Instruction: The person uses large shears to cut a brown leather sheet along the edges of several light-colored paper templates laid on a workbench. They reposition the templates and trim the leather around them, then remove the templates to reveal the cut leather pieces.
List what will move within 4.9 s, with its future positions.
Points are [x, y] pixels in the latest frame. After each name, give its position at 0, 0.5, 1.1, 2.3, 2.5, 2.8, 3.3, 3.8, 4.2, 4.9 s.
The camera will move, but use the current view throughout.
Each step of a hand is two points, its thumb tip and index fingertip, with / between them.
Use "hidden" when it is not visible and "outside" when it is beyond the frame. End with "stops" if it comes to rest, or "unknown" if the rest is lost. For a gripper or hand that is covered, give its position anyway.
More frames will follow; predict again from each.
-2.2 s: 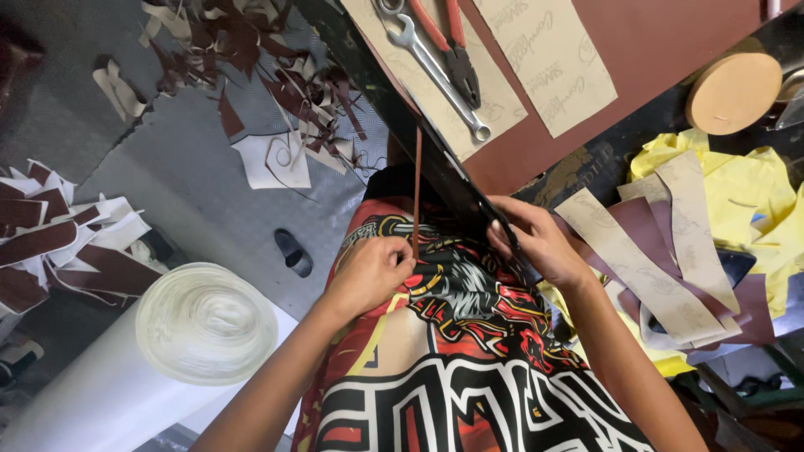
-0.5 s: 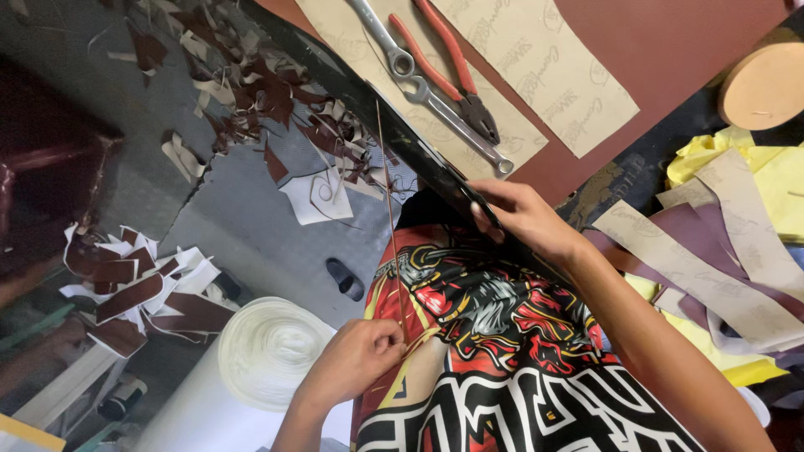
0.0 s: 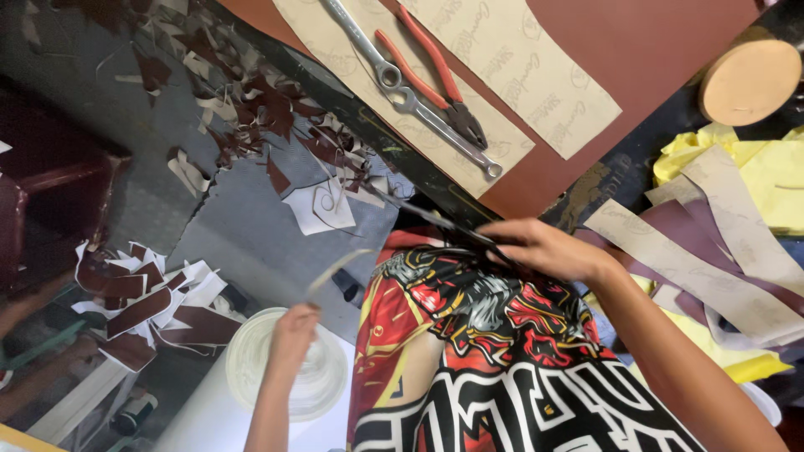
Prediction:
large black-handled shears: [440, 222] [522, 250] [489, 215] [461, 191] [453, 181] [449, 177] [445, 171] [433, 165] [432, 167] [424, 160]
short thin leather sliver: hidden hidden hidden hidden hidden [394, 133] [385, 126] [375, 121] [363, 121] hidden
left hand: [314, 318]/[317, 314] [394, 192]/[392, 181] [412, 134]/[393, 121] [361, 102]/[347, 101] [368, 132]/[365, 134] [402, 140]/[400, 143] [397, 143]/[390, 146] [386, 146]/[383, 151] [373, 161]/[371, 163] [292, 99]/[289, 85]
right hand: [494, 251]/[473, 239] [575, 302]/[556, 277] [530, 266]/[517, 248] [502, 237]/[490, 219] [492, 228]/[481, 211] [487, 225]/[478, 207] [480, 214]/[469, 196] [470, 206]/[461, 188] [477, 210]/[464, 195] [463, 203]/[454, 185]

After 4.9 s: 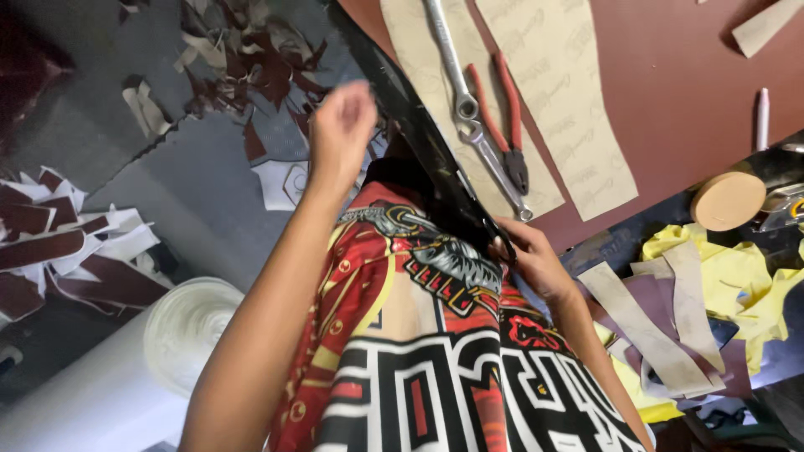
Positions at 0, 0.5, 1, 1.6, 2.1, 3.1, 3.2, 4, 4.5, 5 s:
large black-handled shears: [467, 191] [464, 179] [448, 163] [444, 151] [430, 143] [393, 112] [390, 110] [367, 46] [362, 11] [361, 23]
large brown leather sheet: [678, 88] [678, 88] [678, 88] [678, 88] [658, 91] [633, 69] [640, 89] [643, 52] [637, 17] [648, 15]
left hand: [372, 102]/[370, 86] [372, 38]/[360, 25] [375, 59]/[360, 53] [382, 66]/[379, 60] [384, 54]/[384, 63] [362, 53]/[360, 61] [357, 51]/[355, 62] [319, 38]/[312, 46] [297, 31]/[288, 36] [273, 8]/[271, 16]
right hand: [497, 240]/[487, 220] [495, 238]/[482, 220] [476, 217]/[468, 200] [468, 202]/[458, 188] [454, 195]/[449, 178] [400, 171]/[399, 152] [390, 177]/[391, 161] [356, 108]/[358, 96] [343, 83]/[345, 72] [343, 97]/[349, 83]

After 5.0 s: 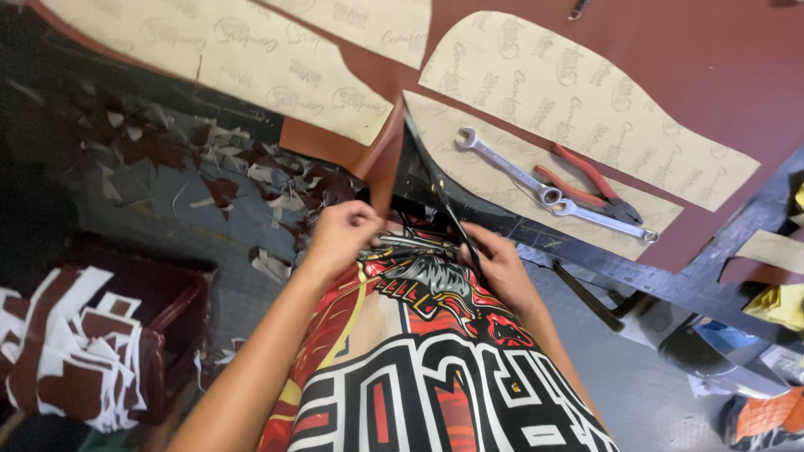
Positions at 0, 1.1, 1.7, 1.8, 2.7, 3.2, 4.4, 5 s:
large black-handled shears: [438, 190] [597, 308] [594, 301] [596, 302] [616, 285] [624, 272] [728, 248] [733, 238]
large brown leather sheet: [691, 56] [737, 72] stops
left hand: [378, 221]/[379, 226] [634, 243]/[701, 217] [628, 245]/[700, 218] [629, 246]/[700, 218] [632, 247]/[693, 216] [637, 245]/[699, 212] [648, 238]/[680, 211] [610, 239]/[635, 187]
right hand: [460, 253]/[452, 232] [586, 361]/[570, 335] [580, 348]/[572, 327] [582, 349]/[574, 327] [601, 332]/[593, 310] [610, 319]/[606, 299] [789, 294]/[759, 273] [803, 276]/[770, 257]

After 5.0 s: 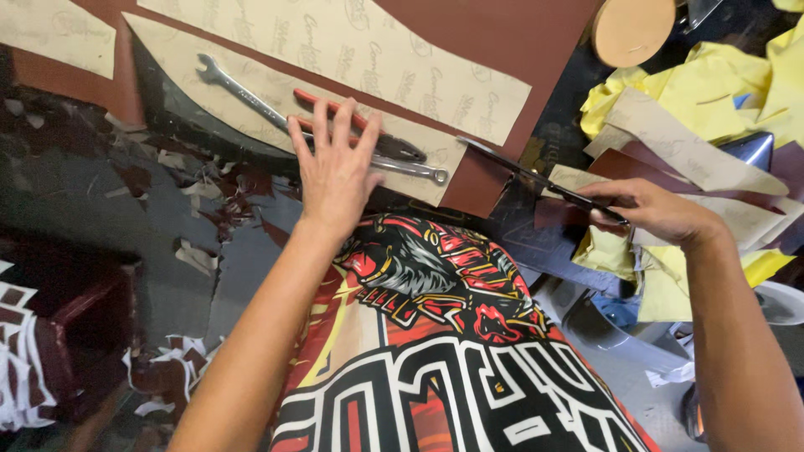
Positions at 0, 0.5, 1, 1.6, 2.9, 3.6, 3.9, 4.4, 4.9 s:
large black-handled shears: [538, 181] [538, 175] [525, 165] [502, 156] [435, 129] [408, 121] [397, 120] [376, 110] [356, 105]
left hand: [381, 179]/[376, 112] [403, 188]/[381, 119] [403, 186]/[381, 117] [404, 188]/[349, 115] [398, 187]/[326, 124] [347, 169]/[283, 111] [278, 145]/[193, 84] [277, 144]/[197, 84] [248, 126]/[156, 54]
right hand: [598, 215]/[574, 199] [597, 208]/[574, 191] [589, 198]/[563, 182] [560, 186]/[539, 174] [488, 163]/[474, 150] [457, 153]/[451, 145] [443, 153]/[435, 144] [422, 146]/[416, 133] [396, 136]/[392, 130]

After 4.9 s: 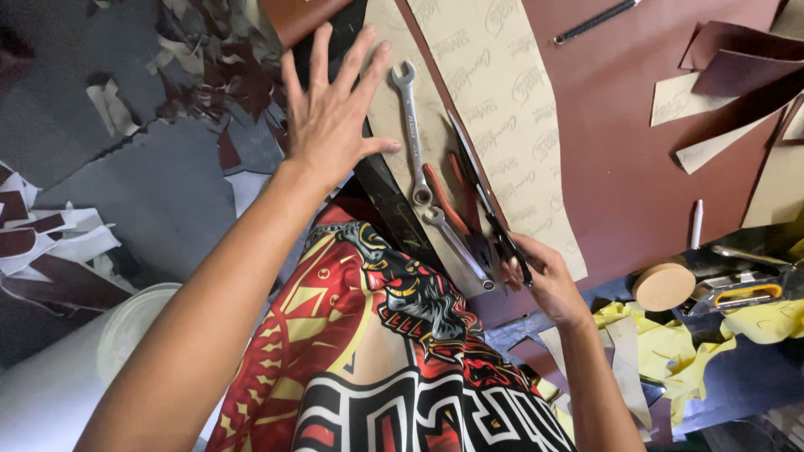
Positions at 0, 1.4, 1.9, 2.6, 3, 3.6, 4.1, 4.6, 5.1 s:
large black-handled shears: [486, 203] [457, 136] [453, 113] [445, 98] [440, 81] [461, 113] [442, 48] [439, 40] [484, 97]
left hand: [394, 150]/[385, 42] [392, 149]/[380, 26] [393, 147]/[378, 22] [391, 146]/[380, 22] [390, 145]/[380, 21] [391, 132]/[380, 23] [392, 134]/[381, 28] [392, 136]/[383, 34] [382, 121]/[379, 32]
right hand: [508, 261]/[494, 240] [485, 200]/[471, 189] [474, 175]/[463, 160] [468, 153]/[459, 138] [466, 141]/[454, 121] [496, 165]/[480, 158] [479, 100]/[465, 88] [476, 91]/[461, 74] [531, 148]/[512, 135]

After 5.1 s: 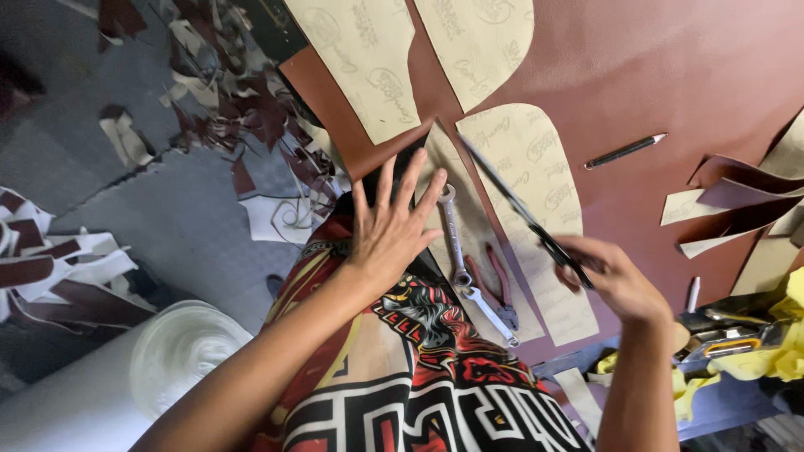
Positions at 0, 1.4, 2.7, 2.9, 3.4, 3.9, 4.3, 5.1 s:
large black-handled shears: [525, 216] [610, 232] stops
long silver combination wrench: [455, 235] [452, 238] outside outside stops
left hand: [438, 236]/[440, 172] [360, 196]/[347, 181] [125, 32]/[121, 8] outside outside [283, 59]/[317, 32] [155, 33]/[175, 4] [138, 72]/[151, 49]
right hand: [566, 266]/[547, 243] [441, 276]/[466, 267] outside outside outside outside [379, 37]/[377, 32] [392, 156]/[419, 127]

